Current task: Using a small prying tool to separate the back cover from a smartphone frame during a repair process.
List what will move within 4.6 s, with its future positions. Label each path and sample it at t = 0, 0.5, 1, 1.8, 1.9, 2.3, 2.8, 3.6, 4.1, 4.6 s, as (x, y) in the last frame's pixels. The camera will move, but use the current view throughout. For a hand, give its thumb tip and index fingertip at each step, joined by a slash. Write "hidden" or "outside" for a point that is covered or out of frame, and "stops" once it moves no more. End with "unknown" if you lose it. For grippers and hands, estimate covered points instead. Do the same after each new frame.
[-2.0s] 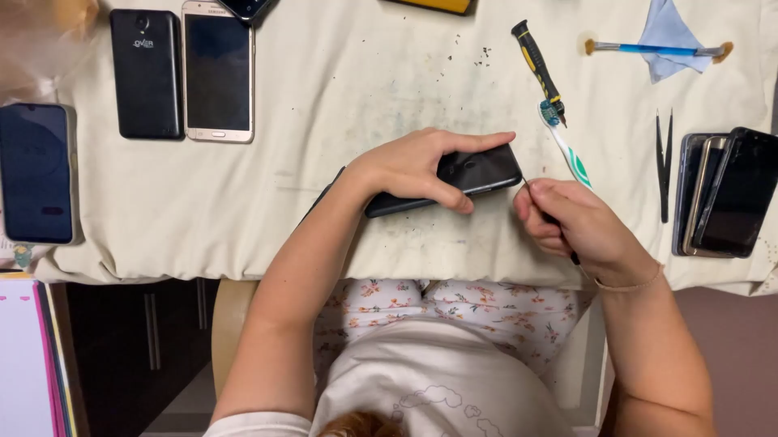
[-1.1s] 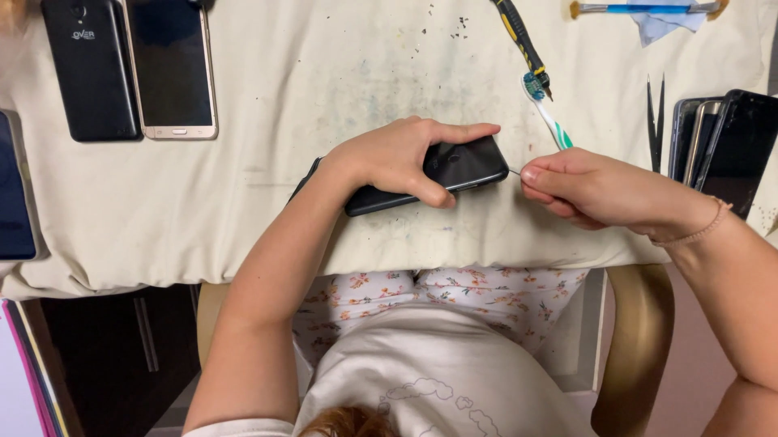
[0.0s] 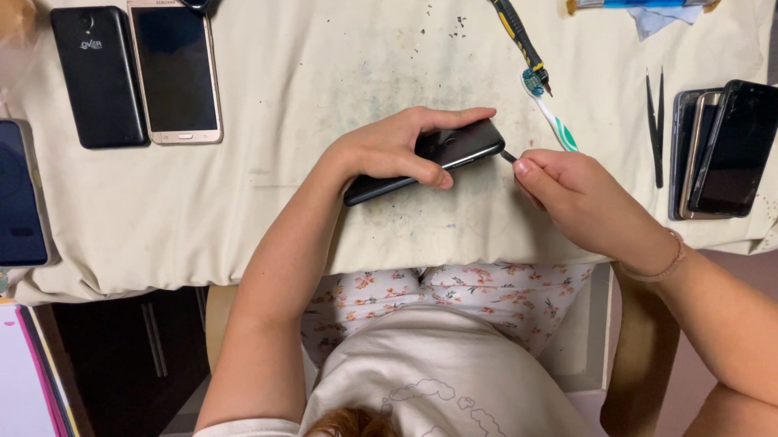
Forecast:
black smartphone: (425, 163) (424, 166) (427, 170) (433, 183) (434, 182) (438, 178) (444, 162) (412, 182) (424, 191) (428, 191)
black and yellow metal prying tool: (550, 187) (554, 185) (547, 188) (539, 220) (538, 229) (545, 210) (552, 213) (520, 236) (516, 241) (537, 248)
left hand: (449, 184)/(495, 113) (446, 190)/(493, 118) (451, 190)/(493, 114) (452, 207)/(486, 128) (453, 205)/(487, 126) (464, 202)/(489, 118) (470, 182)/(493, 96) (405, 134)/(425, 151) (428, 146)/(429, 162) (437, 149)/(426, 161)
right hand: (518, 163)/(546, 200) (518, 167)/(554, 198) (516, 166)/(544, 207) (512, 191)/(527, 227) (510, 188)/(529, 219) (518, 180)/(530, 215) (527, 185)/(543, 220) (485, 224)/(466, 215) (485, 231)/(462, 215) (521, 245)/(490, 220)

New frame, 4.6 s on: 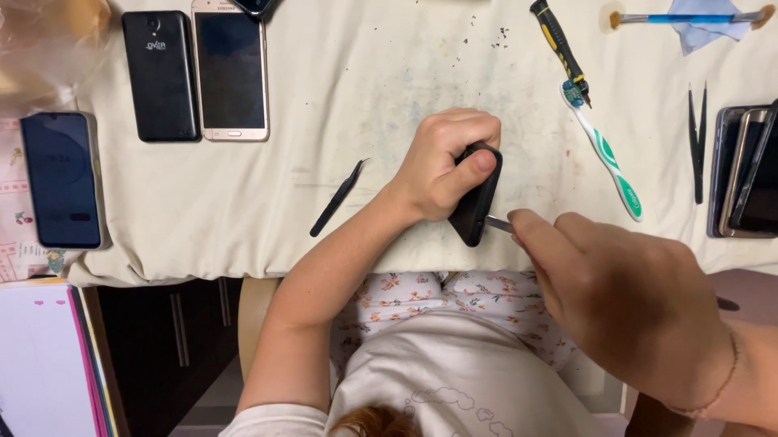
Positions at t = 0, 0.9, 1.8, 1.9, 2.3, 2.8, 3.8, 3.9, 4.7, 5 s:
black smartphone: (475, 193) (491, 180) (490, 189) (489, 187) (487, 166) (452, 165) (446, 156) (446, 158) (469, 150) (465, 157)
black and yellow metal prying tool: (577, 255) (599, 233) (592, 244) (590, 243) (563, 252) (539, 257) (509, 258) (508, 259) (568, 215) (645, 191)
left hand: (491, 152)/(471, 164) (491, 173)/(528, 121) (550, 281)/(564, 188) (551, 278)/(563, 186) (532, 247)/(552, 154) (485, 173)/(476, 165) (476, 168)/(470, 165) (473, 170)/(469, 167) (513, 207)/(520, 105) (478, 187)/(504, 111)
right hand: (560, 251)/(529, 225) (585, 236)/(549, 214) (528, 227)/(589, 253) (528, 226)/(586, 259) (527, 216)/(540, 263) (497, 238)/(526, 262) (471, 236)/(495, 257) (471, 236)/(489, 260) (526, 184)/(536, 206) (579, 161)/(598, 174)

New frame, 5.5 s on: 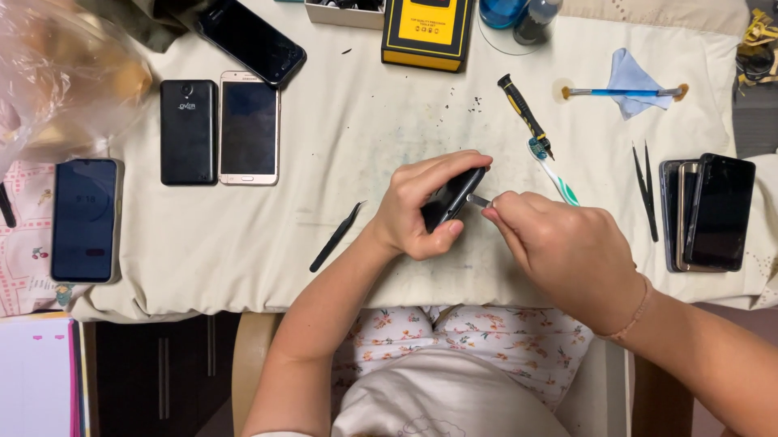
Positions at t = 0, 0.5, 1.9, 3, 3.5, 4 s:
black smartphone: (450, 199) (454, 199) (459, 187) (443, 193) (448, 192) (465, 204)
black and yellow metal prying tool: (551, 233) (568, 248) (570, 209) (563, 224) (558, 220) (547, 233)
left hand: (461, 222)/(483, 164) (468, 224)/(486, 166) (480, 206)/(476, 148) (456, 213)/(475, 155) (416, 210)/(480, 159) (443, 220)/(496, 173)
right hand: (494, 214)/(521, 231) (538, 219)/(533, 237) (549, 188)/(536, 214) (513, 204)/(510, 167) (522, 202)/(494, 182) (493, 215)/(472, 211)

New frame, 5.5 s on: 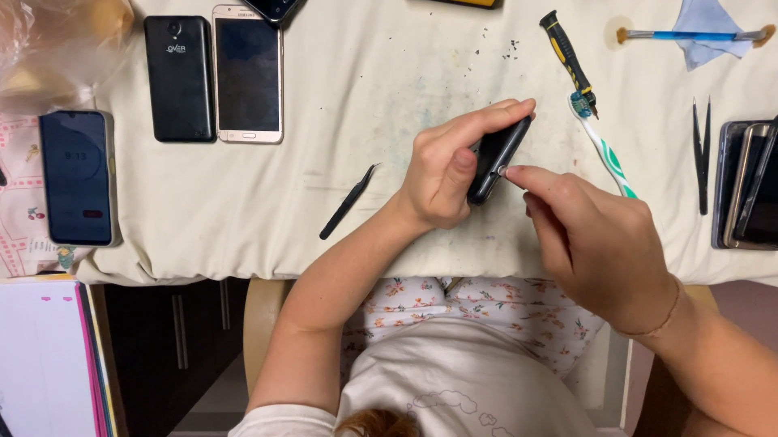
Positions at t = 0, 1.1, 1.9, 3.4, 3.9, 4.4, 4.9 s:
black smartphone: (496, 155) (491, 152) (496, 167) (501, 178) (498, 178) (485, 142) (477, 143)
black and yellow metal prying tool: (581, 221) (591, 224) (601, 244) (647, 216) (618, 218) (659, 147) (641, 108)
left hand: (462, 155)/(523, 109) (473, 150)/(524, 105) (508, 161)/(548, 145) (522, 261)/(553, 151) (473, 247)/(550, 152) (444, 195)/(525, 100) (435, 203)/(498, 88)
right hand: (544, 195)/(516, 175) (560, 202)/(506, 192) (530, 233)/(569, 247) (565, 195)/(581, 227) (565, 227)/(557, 228) (743, 79)/(654, 95) outside/(736, 24)

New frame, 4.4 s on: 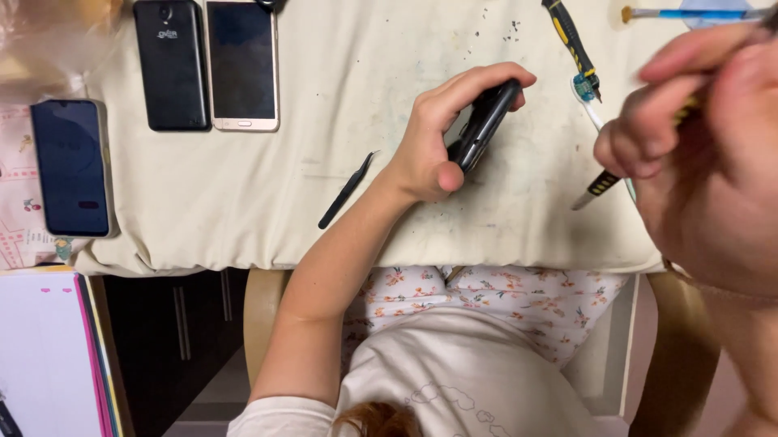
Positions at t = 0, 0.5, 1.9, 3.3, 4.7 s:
black smartphone: (483, 126) (474, 128) (489, 118) (498, 126) (484, 136)
black and yellow metal prying tool: (663, 129) (644, 89) (602, 154) (622, 101) (607, 125)
left hand: (439, 181)/(525, 82) (430, 190)/(497, 71) (484, 124)/(495, 70) (540, 191)/(513, 75) (525, 198)/(511, 85)
right hand: (753, 54)/(659, 74) outside (574, 122)/(536, 134) (641, 59)/(581, 112) (630, 84)/(565, 126)

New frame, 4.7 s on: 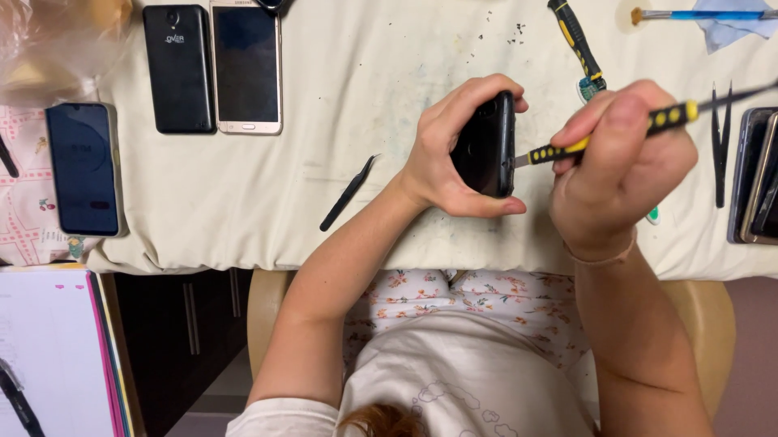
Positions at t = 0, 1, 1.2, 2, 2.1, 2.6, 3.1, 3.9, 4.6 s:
black smartphone: (486, 143) (474, 142) (473, 142) (474, 143) (483, 148) (467, 138) (485, 146) (487, 146) (461, 137)
black and yellow metal prying tool: (611, 135) (616, 163) (613, 160) (583, 194) (594, 156) (533, 238) (601, 169) (579, 106) (571, 212)
left hand: (526, 206)/(515, 92) (510, 205)/(499, 88) (510, 203)/(499, 89) (450, 202)/(502, 86) (459, 168)/(511, 95) (451, 132)/(480, 105) (525, 226)/(500, 103) (523, 222)/(519, 94) (452, 149)/(473, 103)
right hand: (634, 94)/(568, 135) (653, 135)/(583, 157) (648, 132)/(583, 151) (605, 164)/(555, 180) (598, 120)/(549, 161) (534, 228)/(515, 203) (624, 137)/(564, 166) (590, 57)/(554, 116) (501, 175)/(505, 169)

